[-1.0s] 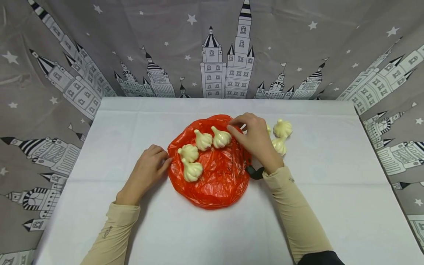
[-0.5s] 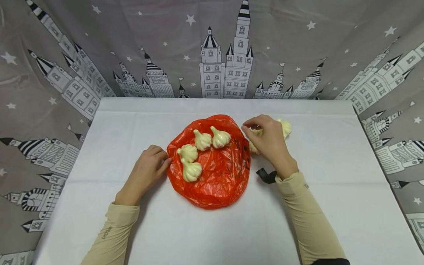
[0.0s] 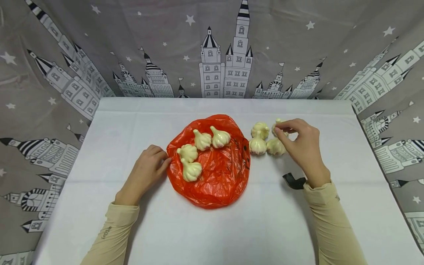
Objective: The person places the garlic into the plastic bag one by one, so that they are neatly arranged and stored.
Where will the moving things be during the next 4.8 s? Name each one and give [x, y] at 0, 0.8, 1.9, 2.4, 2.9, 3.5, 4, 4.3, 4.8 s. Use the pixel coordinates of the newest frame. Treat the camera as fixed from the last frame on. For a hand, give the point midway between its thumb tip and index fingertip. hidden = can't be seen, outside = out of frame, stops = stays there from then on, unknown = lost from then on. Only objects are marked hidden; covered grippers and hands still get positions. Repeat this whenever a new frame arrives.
white garlic bulb: [276, 147] [276, 147] [281, 148] [283, 145] [282, 142] [276, 140] [259, 143] [248, 146] [224, 153]
right hand: [268, 128] [276, 137] [278, 138] [280, 136] [280, 132] [275, 131] [257, 134] [243, 137] [217, 145]

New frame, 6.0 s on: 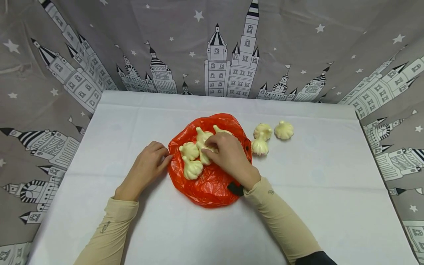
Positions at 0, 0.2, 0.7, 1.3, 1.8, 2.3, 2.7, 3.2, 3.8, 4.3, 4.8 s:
white garlic bulb: [284, 130] [284, 130] [284, 130] [284, 130] [284, 130] [284, 130] [283, 130] [289, 131] [282, 131] [263, 136] [241, 147]
right hand: [197, 148] [200, 145] [212, 141] [245, 136] [279, 126] [282, 120] [274, 121] [281, 119] [277, 119] [255, 126] [232, 138]

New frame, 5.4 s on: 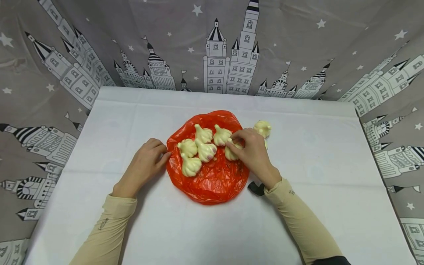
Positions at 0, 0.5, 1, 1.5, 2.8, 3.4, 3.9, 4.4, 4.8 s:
white garlic bulb: [259, 145] [259, 145] [259, 145] [259, 145] [268, 140] [261, 145] [239, 154] [226, 161] [222, 163]
right hand: [221, 142] [230, 133] [258, 120] [259, 123] [263, 128] [255, 134] [230, 146] [218, 152] [214, 154]

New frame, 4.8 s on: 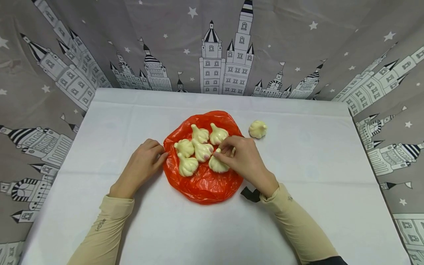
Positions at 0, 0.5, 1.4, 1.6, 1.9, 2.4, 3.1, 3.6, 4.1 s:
right hand: [210, 153] [208, 155] [223, 137] [234, 131] [256, 120] [264, 120] [253, 131] stops

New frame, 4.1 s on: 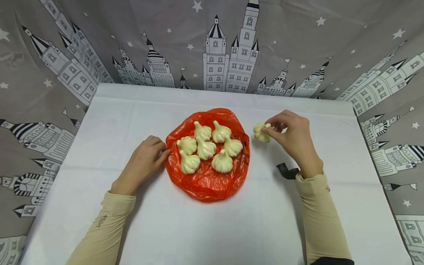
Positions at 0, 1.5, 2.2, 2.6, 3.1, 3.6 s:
white garlic bulb: [262, 132] [214, 164] [206, 176] stops
right hand: [257, 128] [210, 162] [197, 172] [194, 174] [196, 167] [202, 155]

